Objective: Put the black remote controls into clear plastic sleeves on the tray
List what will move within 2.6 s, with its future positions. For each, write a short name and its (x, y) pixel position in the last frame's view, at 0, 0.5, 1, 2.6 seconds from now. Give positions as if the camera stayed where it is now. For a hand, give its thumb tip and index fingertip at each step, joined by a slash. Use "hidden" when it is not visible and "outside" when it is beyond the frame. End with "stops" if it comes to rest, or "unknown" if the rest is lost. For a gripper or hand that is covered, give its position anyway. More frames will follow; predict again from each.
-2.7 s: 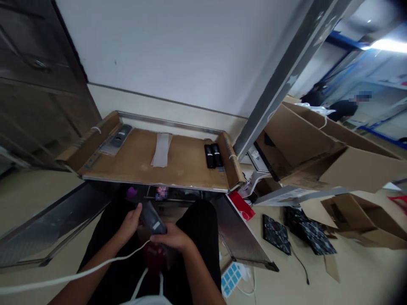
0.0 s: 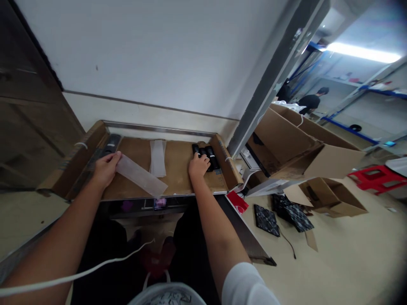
right hand: (196, 159)/(196, 156) (195, 164)/(197, 159) (197, 165)/(200, 158) (170, 181)/(171, 177)

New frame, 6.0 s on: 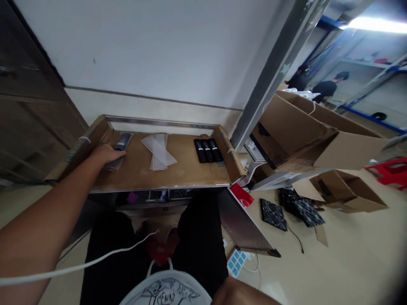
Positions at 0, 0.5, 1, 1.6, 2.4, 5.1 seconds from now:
black remote control: hidden hidden (121, 157) (156, 226) (157, 241) (188, 150)
clear plastic sleeve: hidden hidden (119, 163) (157, 226) (155, 239) (120, 212)

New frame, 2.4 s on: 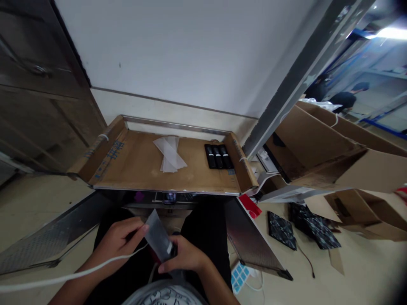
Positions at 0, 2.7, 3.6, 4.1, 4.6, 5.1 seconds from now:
black remote control: (165, 246) (202, 156) stops
clear plastic sleeve: (162, 242) (134, 213) (144, 225) (155, 228) (168, 236) (166, 232)
left hand: (149, 228)/(140, 242) (131, 200)/(125, 207) (114, 214)/(114, 221) (150, 244)/(162, 213) unknown
right hand: (159, 276)/(160, 255) (152, 206)/(147, 193) (176, 218)/(179, 221) (170, 235)/(163, 237) (180, 237)/(176, 228) (176, 238)/(169, 233)

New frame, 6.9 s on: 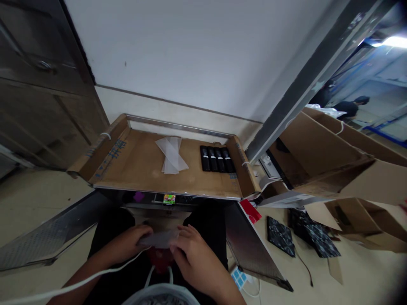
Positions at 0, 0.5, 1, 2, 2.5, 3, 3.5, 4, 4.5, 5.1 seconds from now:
black remote control: (205, 158) (205, 158) (205, 158) (205, 158) (205, 158) (205, 158) (204, 157) (194, 200) (184, 249) (180, 250)
clear plastic sleeve: (159, 239) (162, 226) (169, 239) (92, 220) (87, 228) (101, 225) (122, 224) (141, 228) (133, 228) (130, 226)
left hand: (145, 245)/(154, 238) (149, 239)/(162, 211) (173, 251)/(177, 243) (114, 215)/(109, 213) (104, 223)/(100, 221) (118, 223)/(115, 219) (136, 222)/(134, 217) (147, 223)/(148, 223) (147, 225)/(153, 224) (142, 226)/(152, 219)

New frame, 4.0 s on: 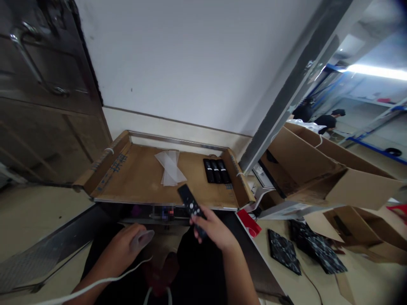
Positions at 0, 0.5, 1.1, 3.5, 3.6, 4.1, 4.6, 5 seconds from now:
black remote control: (193, 210) (184, 260) (180, 261) (167, 262) (168, 262) (175, 257) (164, 264) (156, 255)
clear plastic sleeve: (140, 241) (132, 242) (129, 240) (165, 258) (167, 260) (177, 263) (166, 269) (156, 259)
left hand: (147, 237)/(147, 237) (146, 238)/(152, 238) (141, 241)/(151, 233) (164, 262)/(164, 272) (166, 258)/(163, 269) (176, 291)/(173, 297) (160, 232)/(163, 236) (148, 227)/(151, 228)
right hand: (190, 215)/(189, 211) (185, 273)/(183, 265) (180, 274)/(178, 267) (171, 246)/(164, 255) (172, 245)/(166, 257) (175, 251)/(167, 259) (167, 263)/(158, 268) (169, 276)/(168, 283)

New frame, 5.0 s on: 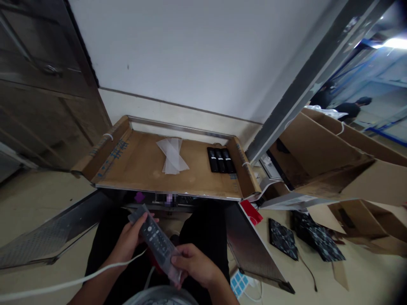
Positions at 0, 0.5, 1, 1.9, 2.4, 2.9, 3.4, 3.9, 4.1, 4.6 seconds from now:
black remote control: (213, 159) (213, 159) (213, 159) (212, 158) (211, 156) (214, 158) (209, 169) (171, 243) (169, 239) (166, 234)
clear plastic sleeve: (173, 156) (173, 156) (173, 156) (173, 156) (173, 156) (171, 153) (164, 156) (156, 175) (157, 180) (150, 183)
black remote control: (156, 241) (144, 230) (138, 191) (131, 147) stops
clear plastic sleeve: (157, 244) (145, 234) (138, 195) (129, 150) stops
left hand: (150, 214)/(153, 214) (138, 207)/(148, 200) unknown
right hand: (170, 261)/(169, 266) (159, 263)/(153, 263) (177, 245)/(170, 243) (213, 163)/(215, 160) (209, 164)/(211, 162) (210, 165)/(214, 162) (202, 174)/(207, 174) (170, 246)/(169, 247) (166, 241)/(167, 244) (163, 235)/(161, 225)

